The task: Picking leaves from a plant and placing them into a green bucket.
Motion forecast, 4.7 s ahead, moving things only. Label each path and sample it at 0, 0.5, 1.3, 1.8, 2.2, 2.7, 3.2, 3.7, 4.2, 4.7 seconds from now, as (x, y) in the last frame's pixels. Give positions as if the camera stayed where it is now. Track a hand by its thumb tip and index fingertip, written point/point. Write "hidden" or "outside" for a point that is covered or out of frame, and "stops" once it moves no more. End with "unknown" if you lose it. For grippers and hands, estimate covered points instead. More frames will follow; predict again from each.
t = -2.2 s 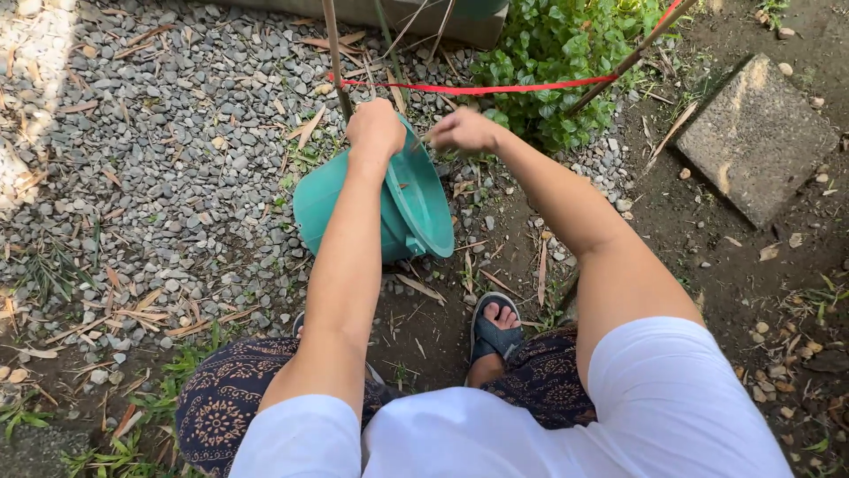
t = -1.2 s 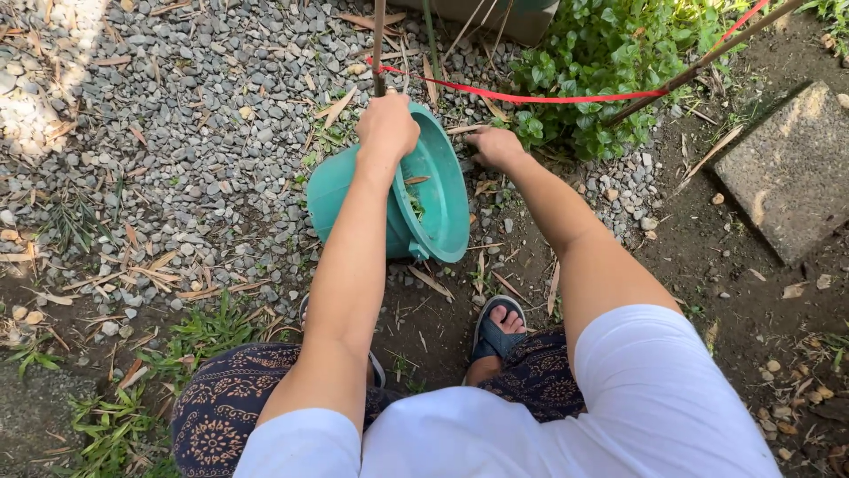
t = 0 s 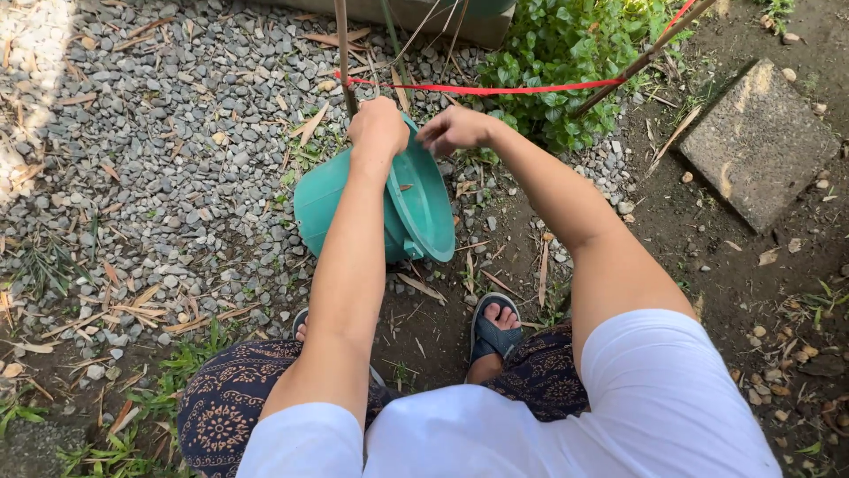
green plastic bucket: (385, 194) (379, 188) (380, 186) (380, 190) (379, 189) (381, 190) (375, 192) (378, 182) (382, 176) (389, 179)
left hand: (394, 140)/(387, 127) (376, 127)/(376, 120) (374, 124)/(372, 117) (384, 131)/(377, 120) (378, 126)/(376, 121) (384, 126)/(381, 119) (369, 131)/(372, 112) (379, 117)/(380, 99) (390, 108)/(389, 100) (392, 114)/(393, 107)
right hand: (435, 156)/(420, 150) (456, 140)/(449, 140) (464, 132)/(461, 129) (430, 153)/(421, 150) (452, 151)/(453, 152) (421, 156)/(414, 162) (453, 94)/(450, 80) (473, 71)/(473, 67) (450, 106)/(445, 97) (457, 131)/(463, 117)

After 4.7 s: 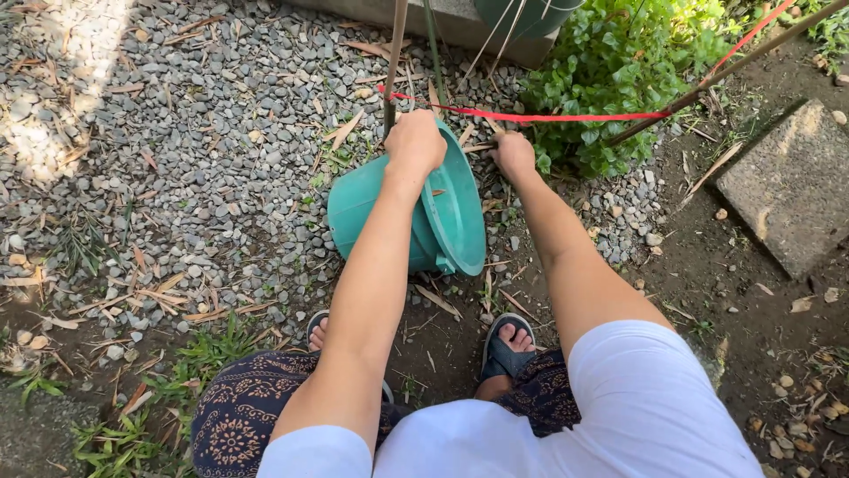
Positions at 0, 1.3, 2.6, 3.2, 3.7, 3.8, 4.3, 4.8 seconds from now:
left hand: (426, 141)/(427, 133) (429, 137)/(426, 129) (433, 130)/(433, 122) stops
right hand: (487, 155)/(495, 141) (473, 141)/(469, 145) (491, 159)/(495, 141) (512, 160)/(517, 158) (509, 146)/(515, 141) (512, 142)/(518, 137) (468, 174)/(453, 174) (512, 154)/(502, 154)

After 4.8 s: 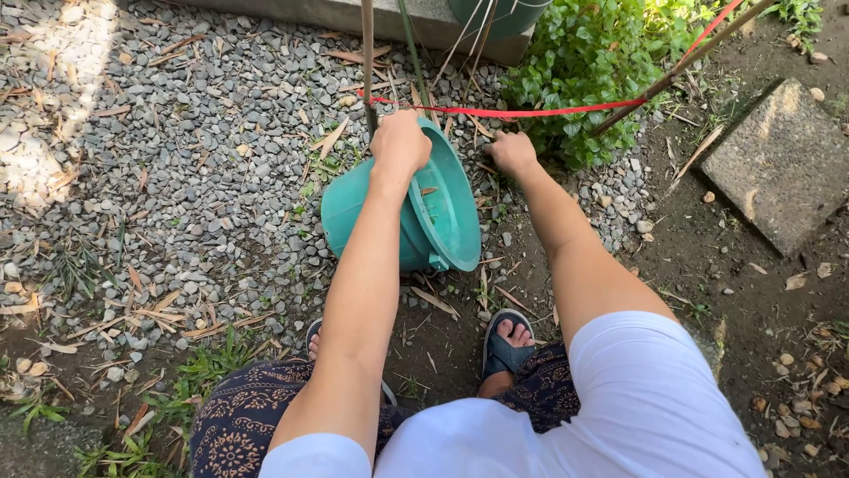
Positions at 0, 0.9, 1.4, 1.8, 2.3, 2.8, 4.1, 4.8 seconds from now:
green plastic bucket: (410, 200) (417, 197) (433, 182) (432, 176) (430, 180) (428, 180) (417, 170) (421, 168)
left hand: (412, 136)/(415, 125) (425, 143)/(425, 133) (430, 123)/(431, 109) (428, 125)/(435, 91) (425, 125)/(431, 92) (427, 126)/(431, 93) (414, 119)/(416, 84) (419, 118)/(425, 84)
right hand: (500, 154)/(489, 155) (484, 184)/(470, 170) (491, 177)/(510, 132) (513, 157)/(511, 151) (510, 149)/(514, 144) (509, 152)/(510, 150) (500, 133)/(503, 128) (510, 146)/(510, 136)

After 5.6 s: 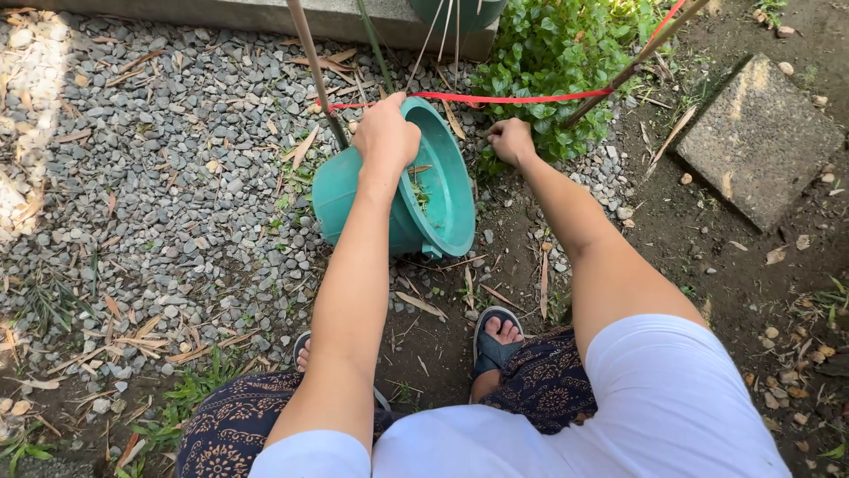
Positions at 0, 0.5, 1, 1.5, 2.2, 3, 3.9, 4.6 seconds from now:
left hand: (398, 128)/(401, 91) (399, 122)/(401, 88) (396, 119)/(400, 83) (401, 122)/(405, 87) (394, 123)/(400, 87) (369, 123)/(374, 86) (399, 119)/(406, 85) (383, 117)/(392, 83)
right hand: (491, 137)/(489, 132) (443, 137)/(436, 144) (474, 164)/(477, 138) (486, 165)/(483, 157) (467, 139)/(470, 137) (476, 165)/(470, 157) (453, 131)/(445, 135) (489, 171)/(492, 170)

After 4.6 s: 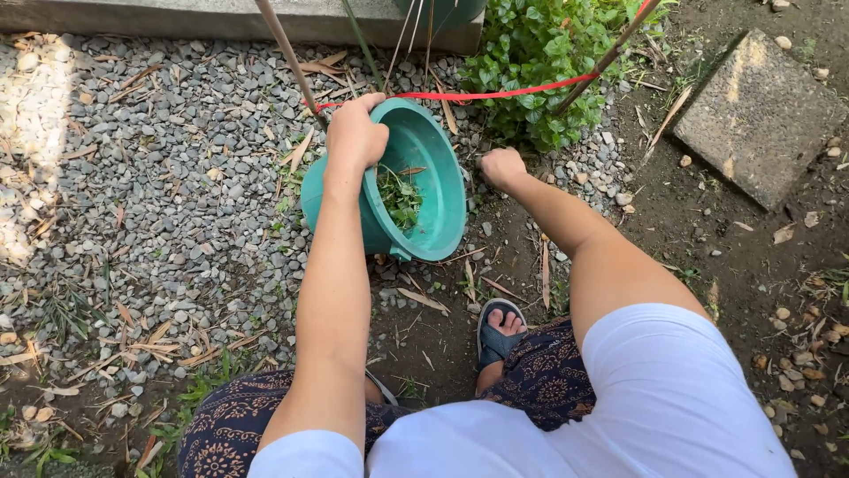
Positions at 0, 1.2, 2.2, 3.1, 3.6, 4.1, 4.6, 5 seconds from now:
green plastic bucket: (390, 183) (386, 186) (368, 178) (379, 166) stops
left hand: (373, 128)/(380, 94) (373, 122)/(379, 94) (332, 112)/(341, 87) (361, 108)/(367, 74) (364, 110)/(373, 75) (366, 97)/(368, 63) (363, 99)/(366, 68) (359, 100)/(362, 69)
right hand: (487, 174)/(490, 173) (464, 195)/(456, 184) (414, 198)/(407, 189) (464, 88)/(468, 82) (485, 84)/(487, 85) (495, 85)/(496, 89) (457, 107)/(457, 106) (400, 135)/(397, 139)

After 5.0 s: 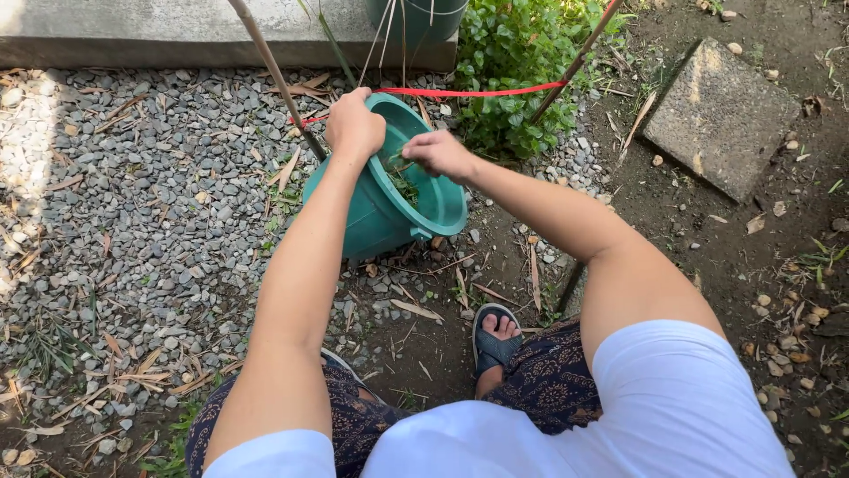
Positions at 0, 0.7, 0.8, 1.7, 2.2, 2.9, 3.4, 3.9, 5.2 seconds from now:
green plastic bucket: (390, 179) (393, 180) (392, 180) (387, 172) (386, 171) (385, 172) (395, 161) stops
left hand: (367, 121)/(368, 92) (367, 122)/(370, 92) (368, 124)/(370, 94) (368, 121)/(371, 89) (366, 113)/(369, 83) (370, 115)/(375, 86) (380, 112)/(386, 79) (381, 100)/(386, 70) (381, 102)/(387, 72)
right hand: (406, 153)/(402, 157) (463, 157)/(468, 153) (476, 155)/(473, 150) (476, 123)/(483, 125) (431, 122)/(433, 121) (449, 141)/(446, 123) (488, 107)/(491, 113) (475, 115)/(478, 115) (482, 83)/(487, 81)

